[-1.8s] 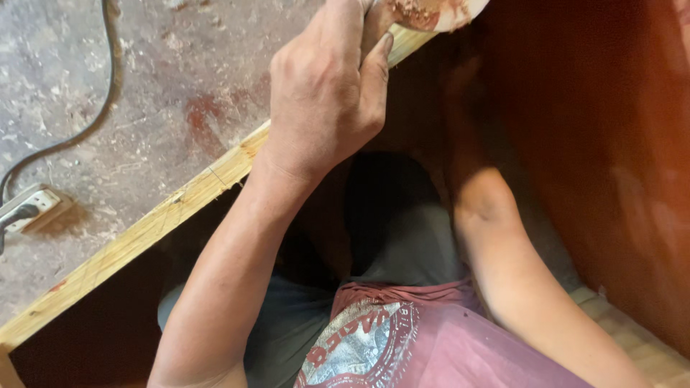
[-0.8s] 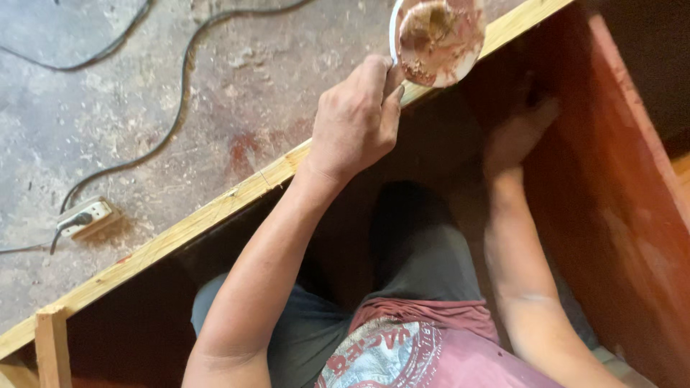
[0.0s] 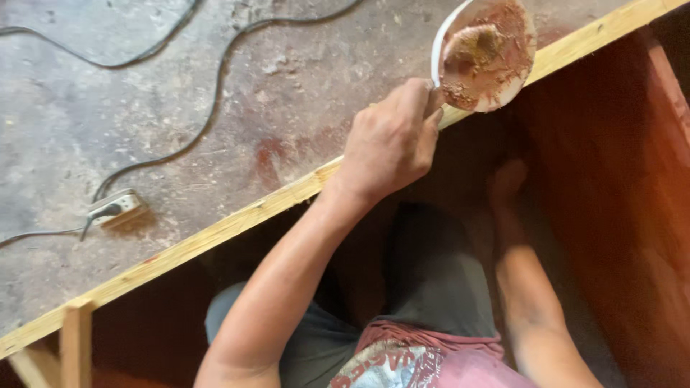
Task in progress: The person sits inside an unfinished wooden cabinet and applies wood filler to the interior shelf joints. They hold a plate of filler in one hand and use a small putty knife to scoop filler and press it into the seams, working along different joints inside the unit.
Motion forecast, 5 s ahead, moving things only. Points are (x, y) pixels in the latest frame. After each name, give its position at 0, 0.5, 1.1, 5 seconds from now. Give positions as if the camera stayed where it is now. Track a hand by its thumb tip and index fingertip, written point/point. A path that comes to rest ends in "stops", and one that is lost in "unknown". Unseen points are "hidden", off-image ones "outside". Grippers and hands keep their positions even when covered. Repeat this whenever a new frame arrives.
left hand: (437, 113)/(429, 100) (449, 115)/(448, 106) (444, 130)/(446, 119) (434, 137)/(431, 137)
right hand: (510, 140)/(519, 141) (516, 140)/(523, 139) (506, 133)/(513, 131) (513, 133)/(521, 121)

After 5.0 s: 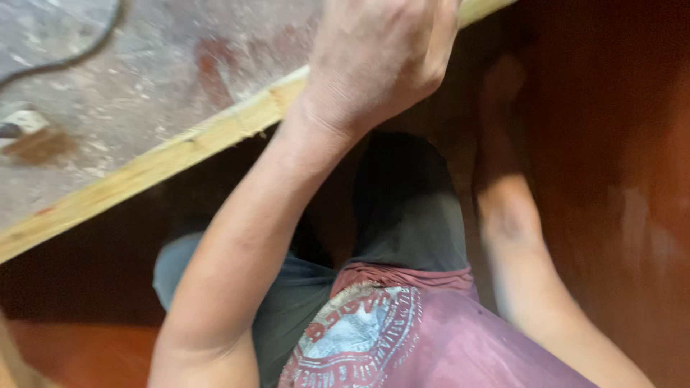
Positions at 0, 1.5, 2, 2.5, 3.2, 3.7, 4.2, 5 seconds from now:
round white plate of wood filler: hidden outside (15, 317) (35, 328) outside outside outside outside
left hand: (442, 3)/(437, 3) (125, 161)/(84, 135) (151, 299)/(164, 286) (198, 351)/(173, 339) outside outside outside outside

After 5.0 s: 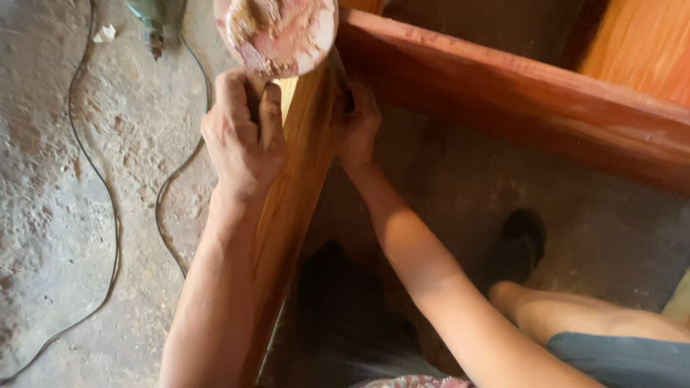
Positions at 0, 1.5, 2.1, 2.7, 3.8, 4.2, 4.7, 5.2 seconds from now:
round white plate of wood filler: (277, 28) hidden hidden hidden (235, 44) (233, 62) outside outside
small putty knife: (341, 78) hidden (348, 102) (401, 68) outside (500, 9) (437, 40) (377, 70)
left hand: (267, 86)/(257, 86) (269, 90)/(259, 96) (265, 86)/(254, 89) (271, 96)/(263, 98) (248, 110)/(232, 99) (242, 106)/(240, 115) outside outside
right hand: (345, 98)/(345, 87) (360, 120)/(359, 114) (351, 114)/(350, 105) (394, 89)/(389, 69) outside (534, 19)/(512, 6) (407, 108)/(405, 112) (423, 65)/(408, 65)

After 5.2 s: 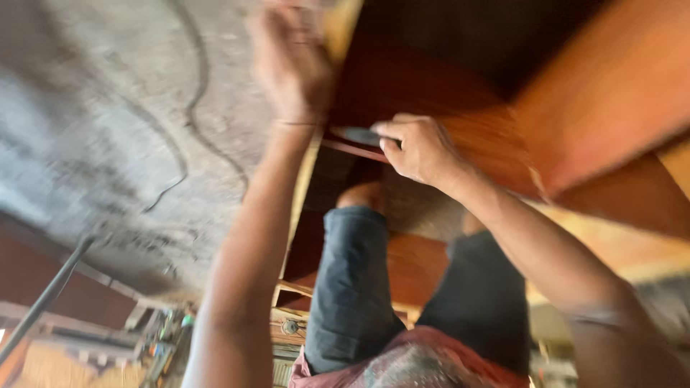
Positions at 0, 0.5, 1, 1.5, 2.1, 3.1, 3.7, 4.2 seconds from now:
round white plate of wood filler: (348, 41) (390, 79) (447, 99) (450, 104) (441, 101) (447, 88) (450, 75) (455, 79)
small putty knife: (362, 136) (571, 110) (550, 155) (565, 186) (567, 225) hidden (540, 121) (492, 114)
left hand: (297, 20)/(294, 13) (373, 110)/(364, 108) (430, 114)/(416, 100) (434, 112)/(422, 107) (429, 109)/(416, 105) (430, 118)/(416, 105) (437, 118)/(420, 107) (436, 121)/(422, 117)
right hand: (392, 136)/(384, 124) (607, 114)/(604, 107) (573, 158)/(574, 159) (601, 200)/(590, 195) (570, 242)/(572, 232) unknown

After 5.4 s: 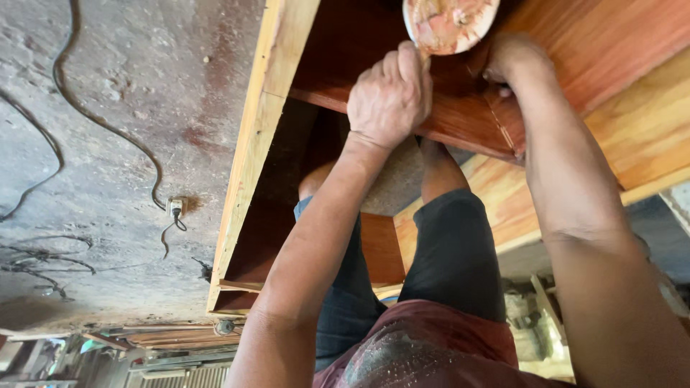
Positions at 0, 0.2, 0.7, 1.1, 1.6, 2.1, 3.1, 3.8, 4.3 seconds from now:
round white plate of wood filler: (451, 15) (451, 18) (453, 12) (454, 2) (454, 2) (450, 7) (442, 11) outside outside
left hand: (426, 65)/(410, 52) (427, 65)/(409, 46) (429, 60)/(411, 44) (429, 59)/(411, 44) (430, 57)/(410, 40) (427, 51)/(407, 37) (420, 47)/(402, 38) (400, 62)/(389, 55) (55, 124)/(43, 132)
right hand: (482, 79)/(486, 80) (480, 80)/(477, 70) (476, 58)/(478, 55) (460, 35)/(462, 32) (482, 9)/outside (448, 26)/(448, 17) (481, 49)/(481, 21) (661, 127)/(656, 95) outside

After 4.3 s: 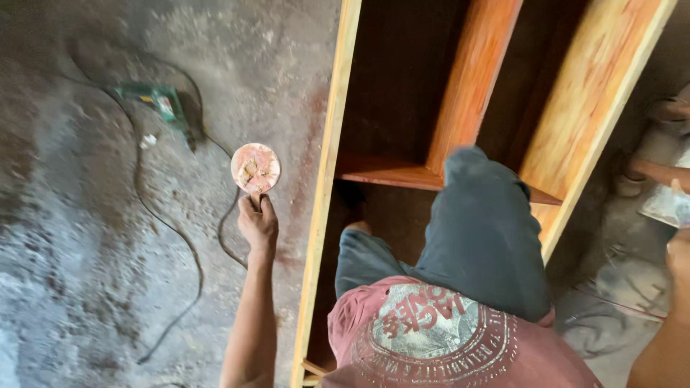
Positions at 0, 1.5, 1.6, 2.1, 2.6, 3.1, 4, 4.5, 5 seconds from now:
round white plate of wood filler: (256, 168) outside outside (521, 43) outside (489, 148) (484, 161) (465, 190) (457, 194)
small putty knife: hidden (576, 158) (567, 171) (451, 148) (436, 106) (441, 169) (419, 172) (389, 175) (383, 156)
left hand: (264, 195)/(258, 201) outside outside (516, 15)/(521, 7) outside (474, 128)/(478, 122) (471, 141)/(472, 136) (458, 173)/(463, 175) (453, 174)/(458, 172)
right hand: (657, 223)/(660, 210) (574, 168)/(569, 170) (563, 179)/(556, 183) (441, 145)/(442, 147) (442, 97)/(444, 107) (429, 159)/(435, 167) (414, 157)/(419, 168) (387, 156)/(391, 171) (382, 148)/(383, 159)

